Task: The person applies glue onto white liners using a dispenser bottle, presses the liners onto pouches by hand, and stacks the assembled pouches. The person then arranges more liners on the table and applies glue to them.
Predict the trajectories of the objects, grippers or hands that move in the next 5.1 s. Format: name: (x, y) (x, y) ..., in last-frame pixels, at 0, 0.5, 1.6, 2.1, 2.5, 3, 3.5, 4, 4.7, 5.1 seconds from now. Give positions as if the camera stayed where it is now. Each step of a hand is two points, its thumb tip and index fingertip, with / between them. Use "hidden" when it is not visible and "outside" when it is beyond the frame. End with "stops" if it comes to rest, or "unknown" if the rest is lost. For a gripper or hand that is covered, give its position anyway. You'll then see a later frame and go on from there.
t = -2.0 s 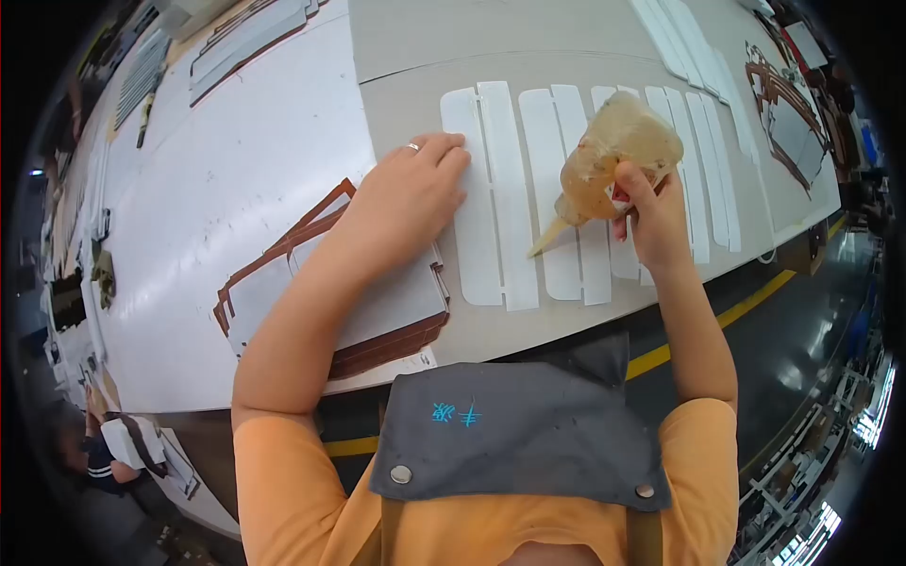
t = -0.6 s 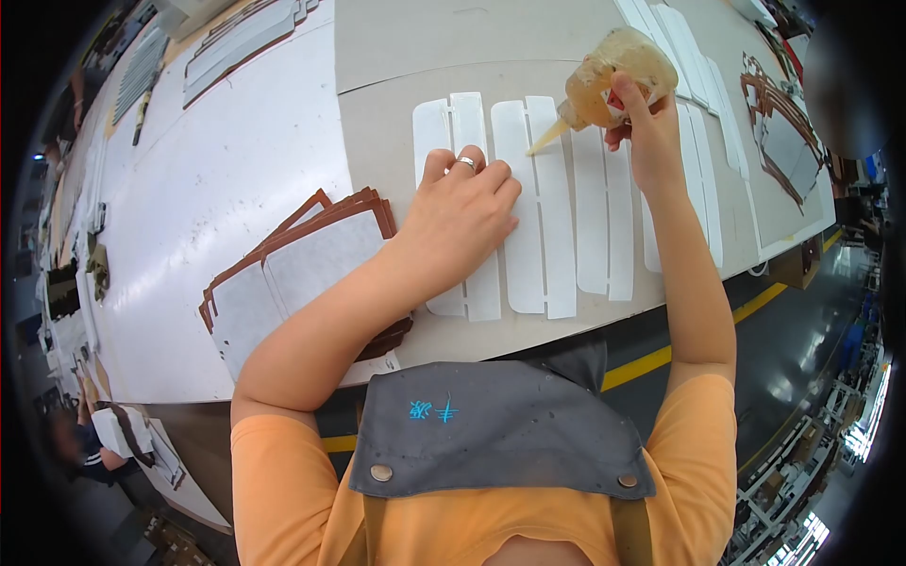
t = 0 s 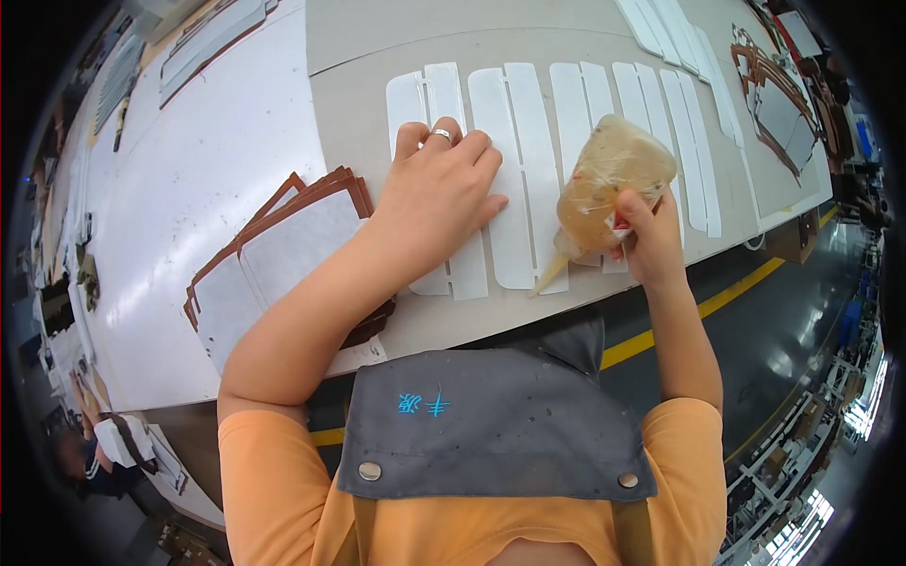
translucent glue dispenser bottle: (612, 188) (606, 14) (644, 258) (749, 111) (624, 18) (630, 27) (655, 108) (685, 215) hidden hidden
left hand: (486, 200)/(482, 168) (487, 204)/(480, 168) (488, 200)/(484, 164) (490, 203)/(483, 168) (488, 204)/(481, 168) (489, 206)/(481, 170) (487, 202)/(486, 168) (490, 200)/(490, 163) (753, 386)/(784, 256) (752, 263)/(745, 122)
right hand: (618, 181)/(615, 163) (607, 4)/(608, 10) (599, 329)/(656, 184) (784, 144)/(754, 103) (615, 17)/(622, 10) (623, 28)/(634, 18) (657, 104)/(660, 92) (718, 224)/(680, 189) (787, 227)/(755, 190) (785, 234)/(754, 194)

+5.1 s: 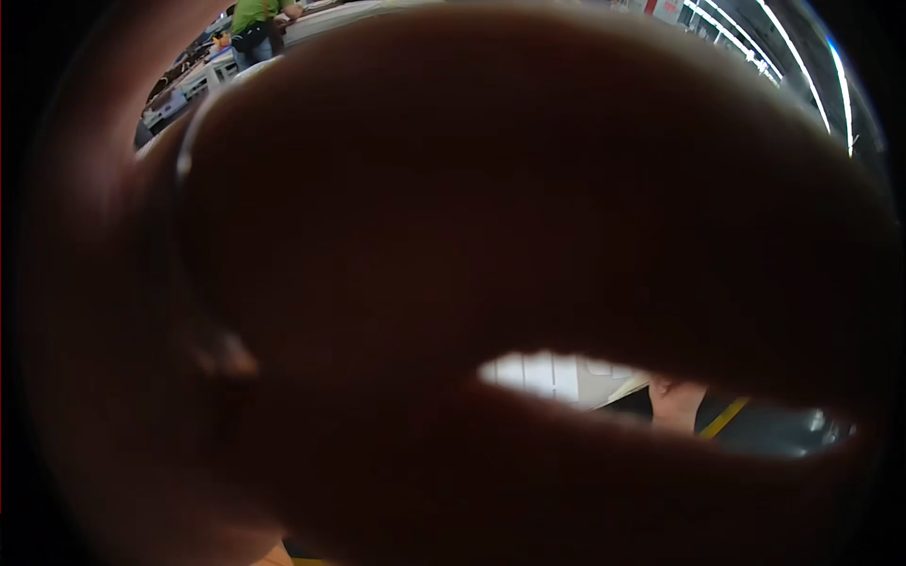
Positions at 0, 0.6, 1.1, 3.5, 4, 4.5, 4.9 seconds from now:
translucent glue dispenser bottle: hidden (683, 314) (686, 309) hidden hidden hidden (606, 204)
left hand: (546, 323)/(568, 264) (415, 390)/(465, 280) (430, 361)/(460, 282) unknown
right hand: (709, 328)/(679, 308) (716, 311)/(684, 296) (717, 306)/(683, 298) unknown

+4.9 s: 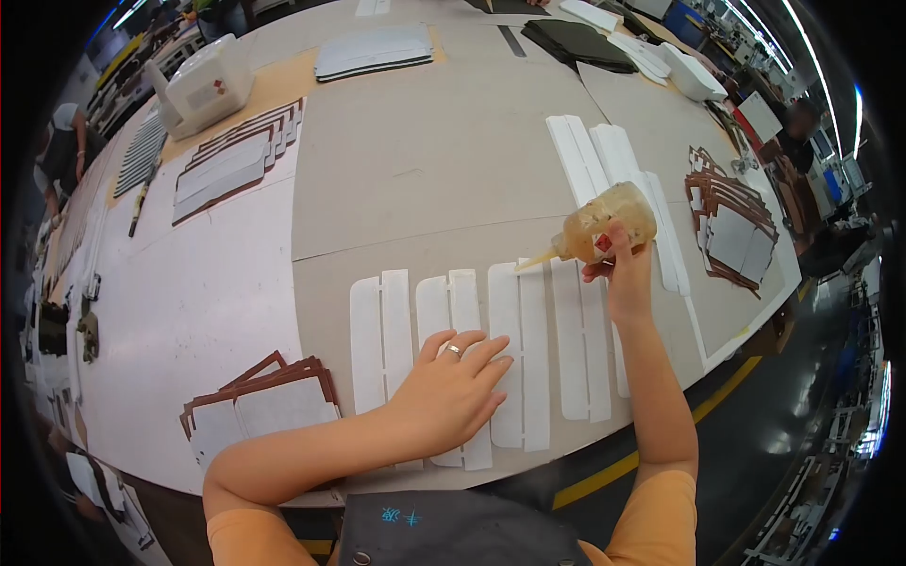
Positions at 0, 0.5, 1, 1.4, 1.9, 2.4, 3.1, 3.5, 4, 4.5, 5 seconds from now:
translucent glue dispenser bottle: (606, 225) (596, 222) (602, 281) (603, 354) (642, 270) (604, 224) (615, 400) (632, 435) (622, 241) (625, 238) (636, 315)
right hand: (617, 215)/(613, 217) (601, 215)/(603, 212) (606, 279)/(609, 264) (601, 362)/(614, 325) (656, 272)/(643, 255) (608, 220)/(615, 213) (595, 444)/(631, 352) (596, 485)/(662, 386) (607, 255)/(646, 224) (614, 245)/(646, 223) (630, 317)/(650, 293)

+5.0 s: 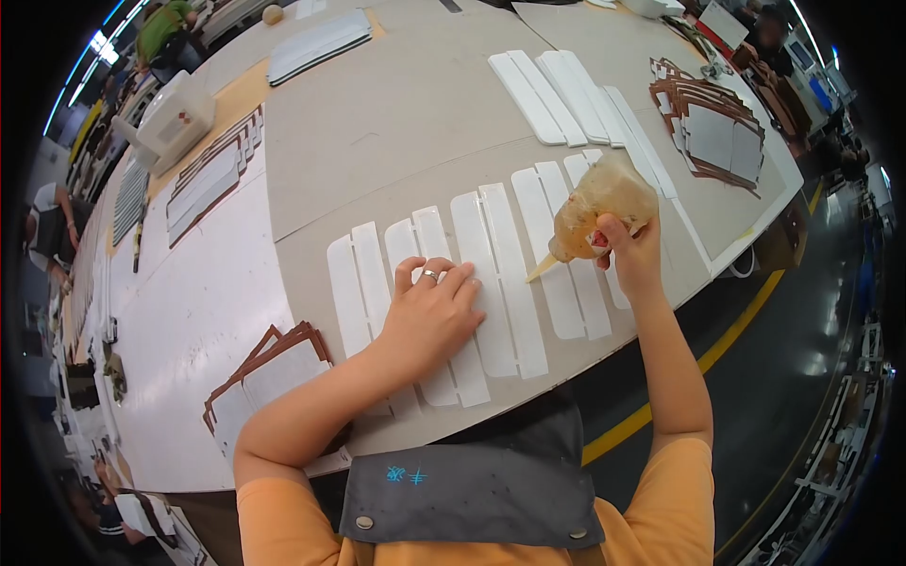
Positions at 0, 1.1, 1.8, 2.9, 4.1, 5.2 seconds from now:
translucent glue dispenser bottle: (602, 211) (615, 122) (612, 149) (613, 115) (648, 243) (689, 316)
left hand: (472, 315)/(471, 286) (528, 281)/(525, 254) (534, 285)/(531, 256) stops
right hand: (593, 212)/(614, 188) (621, 117)/(625, 113) (610, 143)/(620, 136) (613, 110)/(625, 107) (648, 254)/(653, 208) (659, 368)/(710, 261)

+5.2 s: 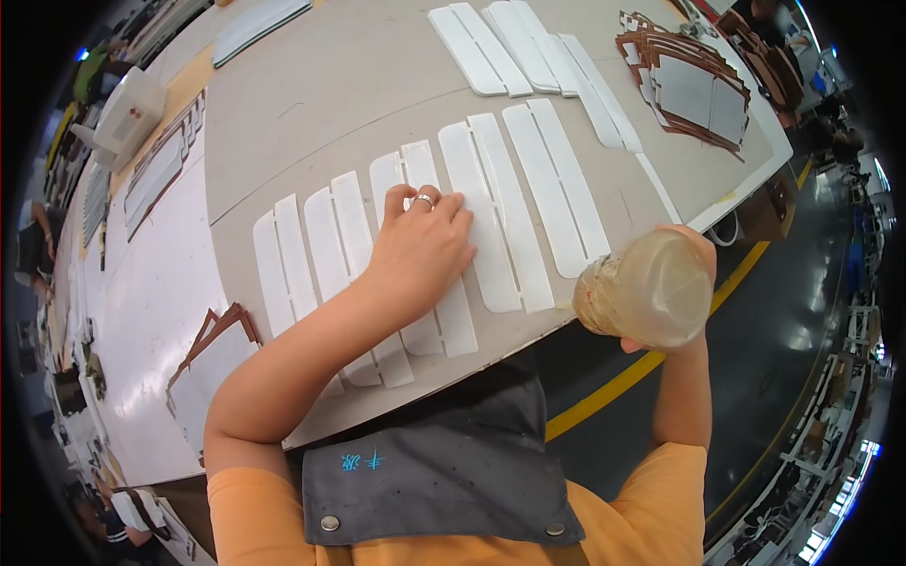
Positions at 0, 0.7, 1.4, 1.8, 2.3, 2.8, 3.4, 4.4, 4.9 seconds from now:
translucent glue dispenser bottle: (644, 291) (550, 55) (610, 141) (637, 214) (608, 57) (612, 74) (663, 194) (625, 84) (685, 208)
left hand: (462, 248)/(458, 219) (458, 248)/(454, 220) (464, 245)/(456, 219) (468, 232)/(459, 214) (531, 208)/(525, 180) stops
right hand: (604, 353)/(673, 224) (534, 64)/(575, 44) (603, 139)/(621, 124) (662, 198)/(638, 178) (606, 49)/(611, 54) (608, 66)/(621, 67) (663, 187)/(666, 167) (621, 77)/(633, 78) (678, 235)/(693, 167)

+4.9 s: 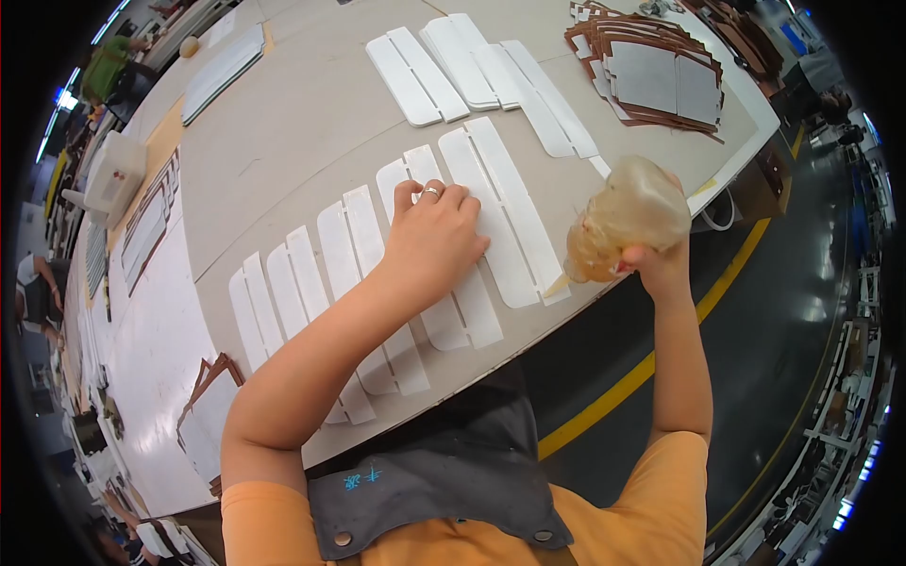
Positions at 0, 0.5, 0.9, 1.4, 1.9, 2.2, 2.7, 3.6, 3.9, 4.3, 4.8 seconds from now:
translucent glue dispenser bottle: (627, 221) (663, 175) (529, 62) (565, 75) (638, 184) (697, 249) (601, 232) (590, 234) stops
white slotted liner: (260, 334) (260, 334) (260, 334) (260, 334) (260, 334) (260, 334) (260, 334) (211, 376) (212, 401) (239, 416) (240, 417)
left hand: (474, 240)/(467, 212) (476, 241)/(467, 213) (474, 243)/(463, 216) (475, 242)/(462, 217) (477, 240)/(464, 213) (482, 233)/(467, 205) (262, 405)/(248, 386) (144, 464)/(137, 461) (167, 463)/(161, 464) (192, 464)/(182, 453) (192, 460)/(182, 442)
right hand: (617, 256)/(640, 167) (655, 195)/(684, 146) (517, 67)/(558, 47) (554, 74)/(586, 67) (626, 182)/(650, 156) (721, 239)/(703, 215) (592, 208)/(621, 173) (205, 359)/(210, 336) (214, 398)/(205, 373) (245, 409)/(239, 397) (246, 406)/(238, 395)

